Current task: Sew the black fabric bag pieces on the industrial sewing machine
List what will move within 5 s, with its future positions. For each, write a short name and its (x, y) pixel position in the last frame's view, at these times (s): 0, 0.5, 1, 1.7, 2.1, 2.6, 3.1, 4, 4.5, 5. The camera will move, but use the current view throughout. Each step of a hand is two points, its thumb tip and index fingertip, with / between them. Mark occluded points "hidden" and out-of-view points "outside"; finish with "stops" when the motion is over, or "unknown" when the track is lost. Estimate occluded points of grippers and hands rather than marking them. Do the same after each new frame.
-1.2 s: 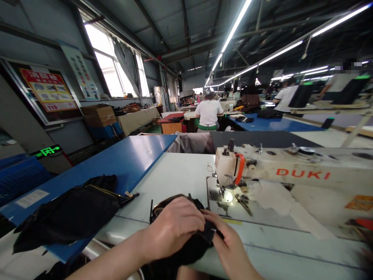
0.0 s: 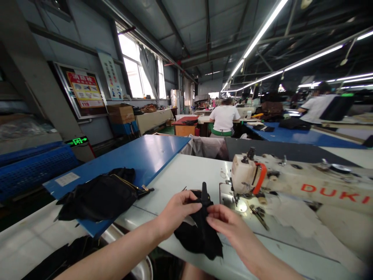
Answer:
black fabric pouch with grey patches: (199, 226) (199, 239) (196, 275) outside outside outside (193, 265) (197, 216) (202, 212) (206, 212)
left hand: (204, 205)/(197, 204) (190, 224)/(188, 204) (192, 265)/(194, 262) outside outside (207, 272)/(206, 272) (191, 216)/(192, 216) (229, 210)/(227, 209) (233, 206)/(233, 207) (231, 202)/(230, 193)
right hand: (208, 215)/(206, 213) (207, 212)/(210, 221) (205, 266)/(194, 269) outside outside outside (211, 240)/(216, 251) (226, 224)/(228, 230) (237, 224)/(231, 221) (238, 222)/(237, 224)

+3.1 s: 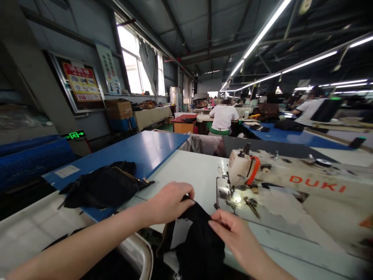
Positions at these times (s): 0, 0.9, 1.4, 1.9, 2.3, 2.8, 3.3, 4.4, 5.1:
black fabric pouch with grey patches: (194, 241) (196, 205) (201, 202) (204, 202) (206, 200) (209, 197) (210, 196) stops
left hand: (192, 201)/(193, 201) (225, 200)/(224, 199) (229, 197)/(229, 198) (228, 194)/(227, 185) (229, 191)/(226, 182) unknown
right hand: (210, 221)/(214, 231) (222, 211)/(224, 217) (232, 212)/(227, 209) (233, 211)/(232, 213) (235, 208)/(235, 210) (237, 208)/(237, 209) (237, 207)/(236, 208) (241, 209)/(234, 208) (240, 208)/(232, 204)

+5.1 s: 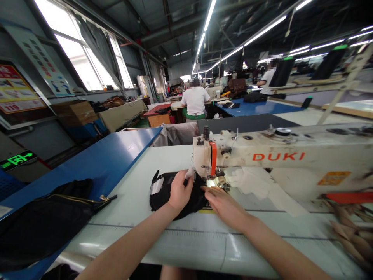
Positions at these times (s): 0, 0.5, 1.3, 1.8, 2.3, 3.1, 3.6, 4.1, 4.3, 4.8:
left hand: (191, 176)/(193, 178) (200, 190)/(202, 189) (204, 194)/(200, 195) (205, 194)/(205, 193) (205, 193)/(205, 192) (207, 195)/(206, 195) (204, 201)/(207, 198) (202, 202)/(208, 196) (202, 202)/(209, 196) (202, 196)/(208, 190)
right hand: (211, 200)/(203, 198) (210, 202)/(203, 201) (210, 209)/(204, 205) (210, 209)/(204, 206) (211, 208)/(204, 205) (212, 214)/(205, 212) (216, 201)/(210, 204) (213, 199)/(210, 201) (213, 198)/(210, 201) (212, 193)/(211, 196)

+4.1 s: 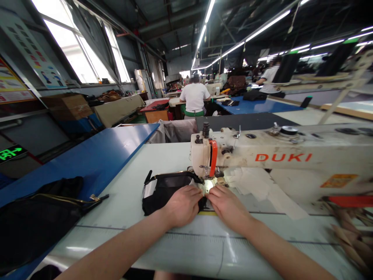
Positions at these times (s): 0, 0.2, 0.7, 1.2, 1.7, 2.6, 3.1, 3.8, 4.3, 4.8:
black fabric pouch with grey patches: (171, 194) (171, 194) (173, 190) (173, 187) (163, 199) outside outside outside outside (148, 249)
left hand: (199, 203)/(206, 197) (199, 203)/(206, 197) (199, 197)/(206, 191) (199, 191)/(204, 187) (190, 208)/(198, 200) (77, 267)/(93, 257) outside outside outside/(149, 266) (142, 209)/(151, 194)

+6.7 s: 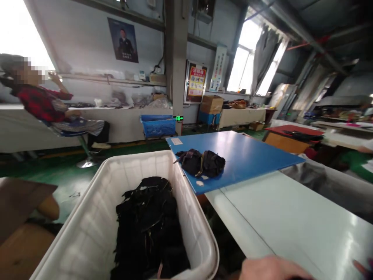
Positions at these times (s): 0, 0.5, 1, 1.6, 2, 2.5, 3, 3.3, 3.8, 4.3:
black bag piece with gold zipper: hidden hidden (241, 262) outside outside outside outside outside outside outside

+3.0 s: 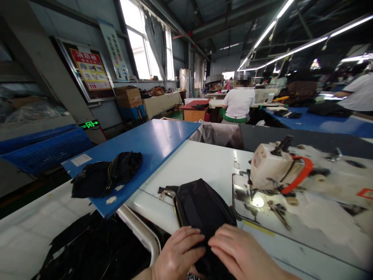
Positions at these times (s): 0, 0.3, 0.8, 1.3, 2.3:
black bag piece with gold zipper: (204, 219) (201, 225) (204, 226) (204, 227) (192, 182)
left hand: (201, 263)/(206, 251) (182, 217)/(193, 215) (187, 198)/(185, 195) (183, 196)/(185, 197) (209, 197)/(214, 197)
right hand: (215, 244)/(211, 250) (208, 216)/(201, 206) (214, 221)/(208, 208) (214, 220)/(208, 208) (202, 194)/(199, 196)

